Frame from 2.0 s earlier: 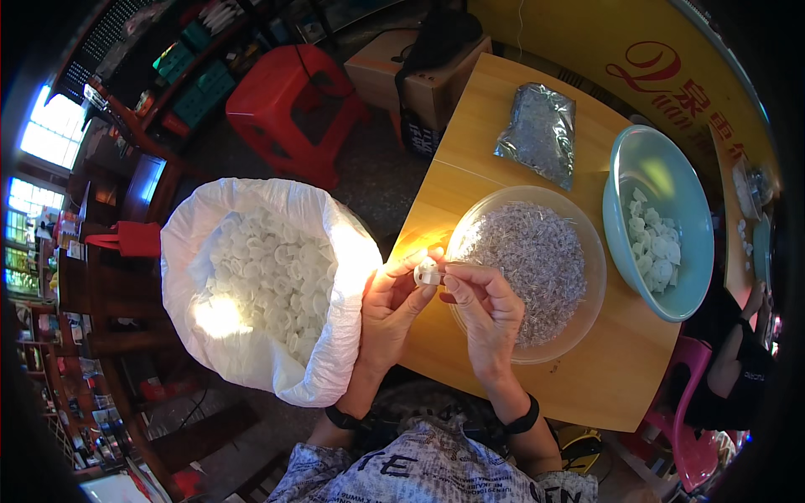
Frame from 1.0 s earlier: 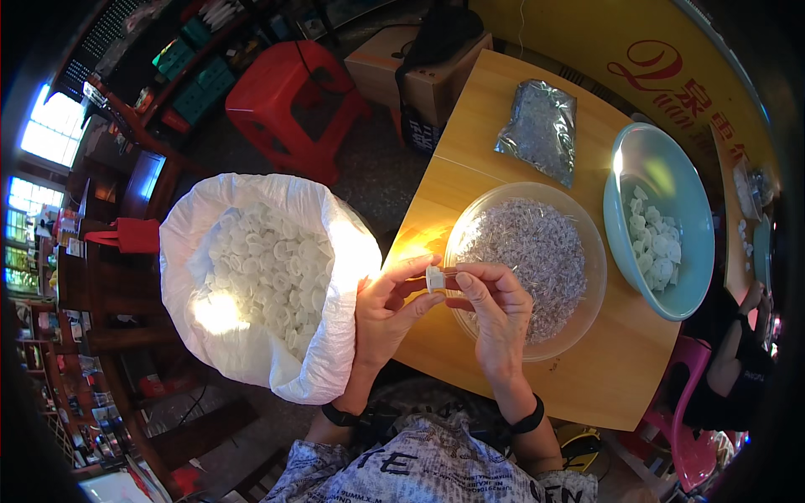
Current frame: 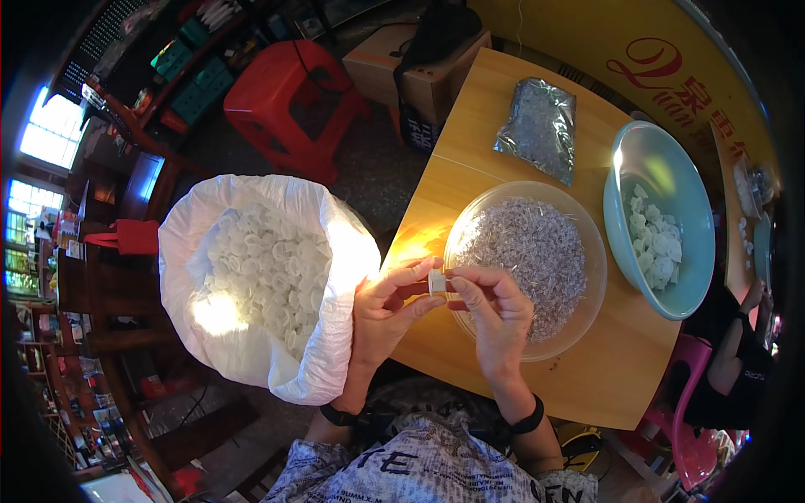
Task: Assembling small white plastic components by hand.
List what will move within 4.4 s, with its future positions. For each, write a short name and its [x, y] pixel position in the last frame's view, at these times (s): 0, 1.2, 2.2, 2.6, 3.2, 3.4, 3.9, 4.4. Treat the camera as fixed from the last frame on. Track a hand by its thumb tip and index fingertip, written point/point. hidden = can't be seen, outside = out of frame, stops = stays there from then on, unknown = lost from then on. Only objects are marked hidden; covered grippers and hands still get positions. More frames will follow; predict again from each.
white plastic cap: [436, 282] [461, 296] [682, 275] hidden hidden hidden hidden hidden
white plastic cap: hidden hidden hidden hidden hidden hidden [334, 398] [475, 308]
left hand: [436, 303]/[433, 263] [458, 316]/[458, 281] [257, 303]/[241, 275] [285, 284]/[282, 261] [413, 163]/[417, 139] [331, 218]/[330, 193] [352, 398]/[335, 362] [485, 310]/[492, 298]
right hand: [462, 283]/[459, 273] [480, 297]/[475, 287] [684, 278]/[685, 276] [674, 262]/[680, 255] [635, 303]/[644, 291] [637, 296]/[653, 276] [542, 266]/[545, 257] [526, 243]/[530, 242]

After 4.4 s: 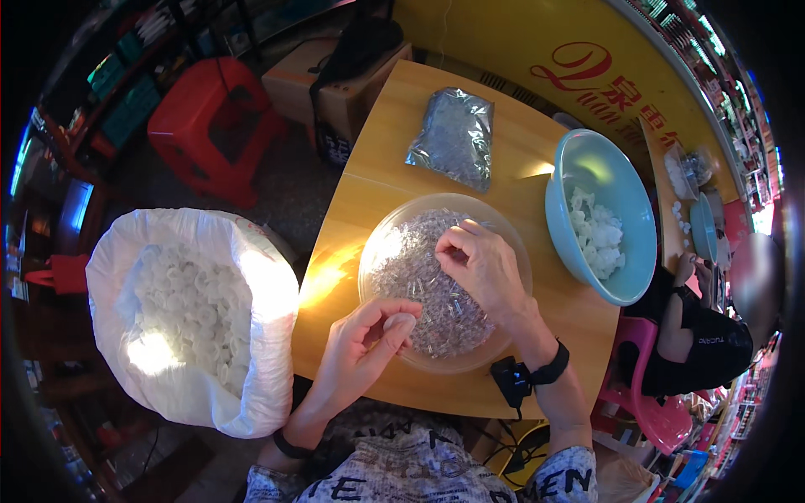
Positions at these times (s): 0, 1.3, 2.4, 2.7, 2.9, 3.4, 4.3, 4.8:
white plastic cap: [399, 326] [375, 303] [376, 287] [367, 277] [354, 274] [340, 264] [345, 268] [349, 274]
small clear LED with wire leads: [439, 255] [412, 303] [400, 287] [385, 295] [374, 296] [360, 269] stops
left hand: [409, 327]/[415, 314] [399, 299]/[401, 299] [386, 309]/[369, 277] [365, 296]/[359, 256] [349, 284]/[347, 249] [328, 275]/[332, 245] [328, 282]/[336, 252] [336, 288]/[339, 256]
right hand: [446, 254]/[450, 253] [428, 307]/[425, 293] [418, 295]/[416, 286] [405, 299]/[402, 290] [395, 301]/[394, 291] [371, 282]/[372, 271] stops

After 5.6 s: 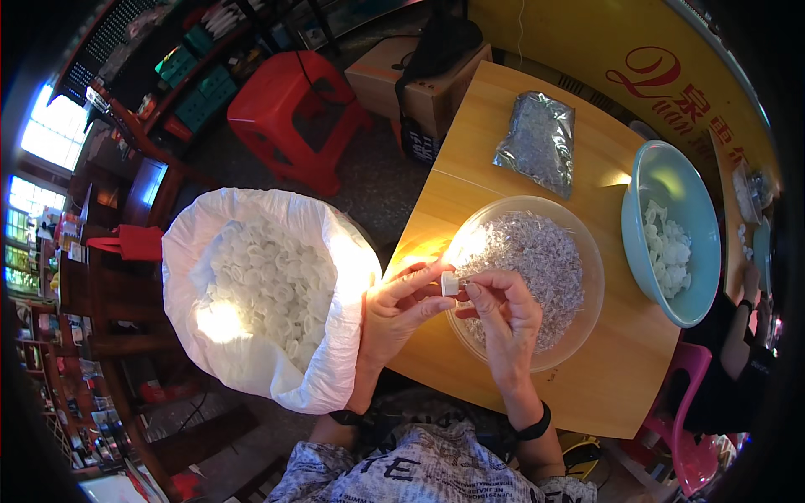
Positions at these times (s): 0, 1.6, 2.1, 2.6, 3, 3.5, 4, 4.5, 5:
white plastic cap: [449, 283] [671, 265] hidden hidden hidden hidden hidden hidden hidden
white plastic cap: hidden hidden hidden hidden [271, 305] [463, 331] [454, 309] [439, 303] [461, 296]
small clear LED with wire leads: hidden hidden hidden hidden [516, 268] [516, 277] [491, 303] [474, 300] [482, 295]
left hand: [447, 306]/[445, 264] [273, 319]/[247, 289] [288, 312]/[268, 281] [322, 308]/[321, 289] [275, 298]/[279, 291] [477, 339]/[481, 321] [480, 313]/[482, 298] [459, 299]/[465, 300] [466, 305]/[469, 272]
right hand: [472, 289]/[472, 281] [678, 269]/[680, 267] [688, 258]/[692, 255] [509, 273]/[516, 271] [519, 275]/[525, 275] [528, 285]/[530, 281] [509, 300]/[507, 295] [484, 306]/[483, 295] [498, 304]/[498, 295]

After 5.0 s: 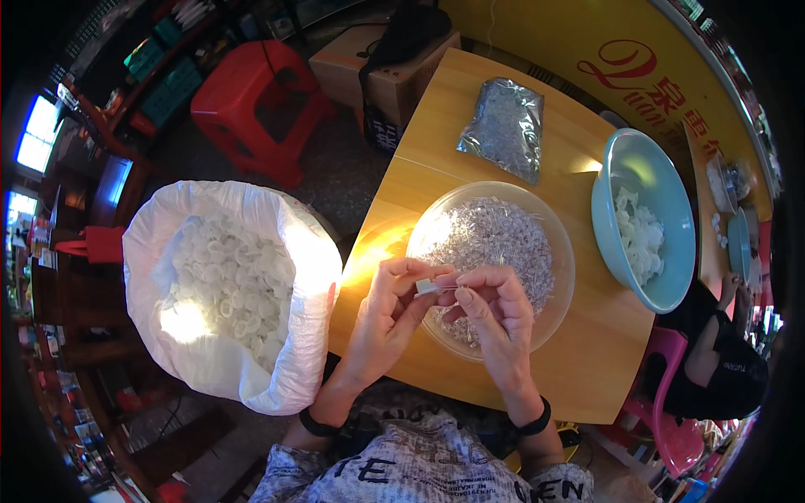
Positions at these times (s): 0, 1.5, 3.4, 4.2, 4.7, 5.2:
white plastic cap: [426, 287] [385, 252] [424, 288] [446, 317] [662, 250] hidden
small clear LED with wire leads: [448, 285] [402, 255] hidden hidden hidden hidden
left hand: [431, 296]/[433, 262] [391, 270]/[380, 238] [423, 307]/[417, 272] [445, 334]/[445, 305] [213, 301]/[199, 273] [234, 362]/[220, 337]
right hand: [465, 294]/[465, 285] [411, 267]/[412, 256] [443, 287]/[439, 281] [466, 323]/[462, 311] [665, 252]/[666, 251] [593, 271]/[596, 261]

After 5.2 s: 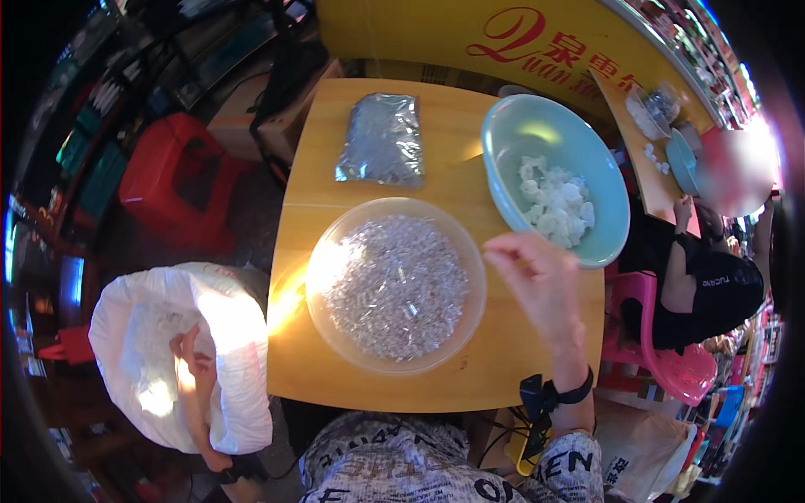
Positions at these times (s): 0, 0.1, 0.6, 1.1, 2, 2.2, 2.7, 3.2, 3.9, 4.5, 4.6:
white plastic cap: hidden hidden [223, 358] [183, 369] hidden hidden [315, 322] [345, 326] [339, 311] [333, 322] [329, 322]
small clear LED with wire leads: hidden hidden hidden [412, 285] [356, 324] [347, 318] [360, 316] [354, 319] [351, 329] stops
left hand: [218, 427]/[199, 408] [220, 413]/[200, 391] [234, 374]/[213, 347] [185, 366]/[188, 357] [352, 333]/[346, 318] [334, 319]/[338, 319] [324, 319]/[324, 296] [349, 334]/[342, 316] [323, 328]/[325, 311] [317, 320]/[337, 291] [313, 323]/[333, 292]
right hand: [499, 255]/[499, 244] [450, 270]/[450, 264] [409, 289]/[416, 285] [428, 291]/[423, 280] [367, 326]/[365, 299] [363, 326]/[359, 307] [370, 317]/[369, 306] [365, 329]/[360, 318] stops

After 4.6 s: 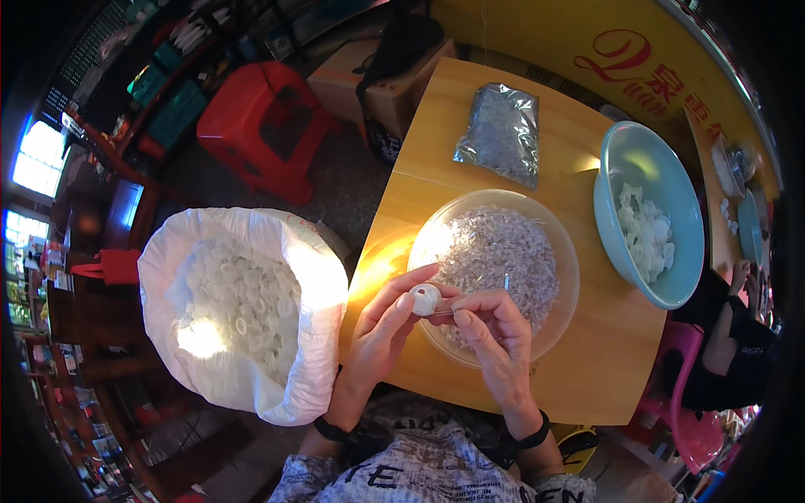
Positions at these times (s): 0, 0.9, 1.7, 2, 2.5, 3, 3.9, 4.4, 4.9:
white plastic cap: [425, 299] [397, 283] [396, 286] [394, 286] [386, 281] [378, 276] stops
small clear LED with wire leads: [444, 311] [413, 287] [412, 288] [410, 288] [409, 289] [396, 284] stops
left hand: [411, 297]/[435, 270] [394, 298]/[389, 266] stops
right hand: [464, 319]/[458, 308] [421, 300]/[421, 289] [420, 299]/[422, 289] [417, 300]/[419, 288] [417, 299]/[419, 289] [407, 295]/[407, 283] stops

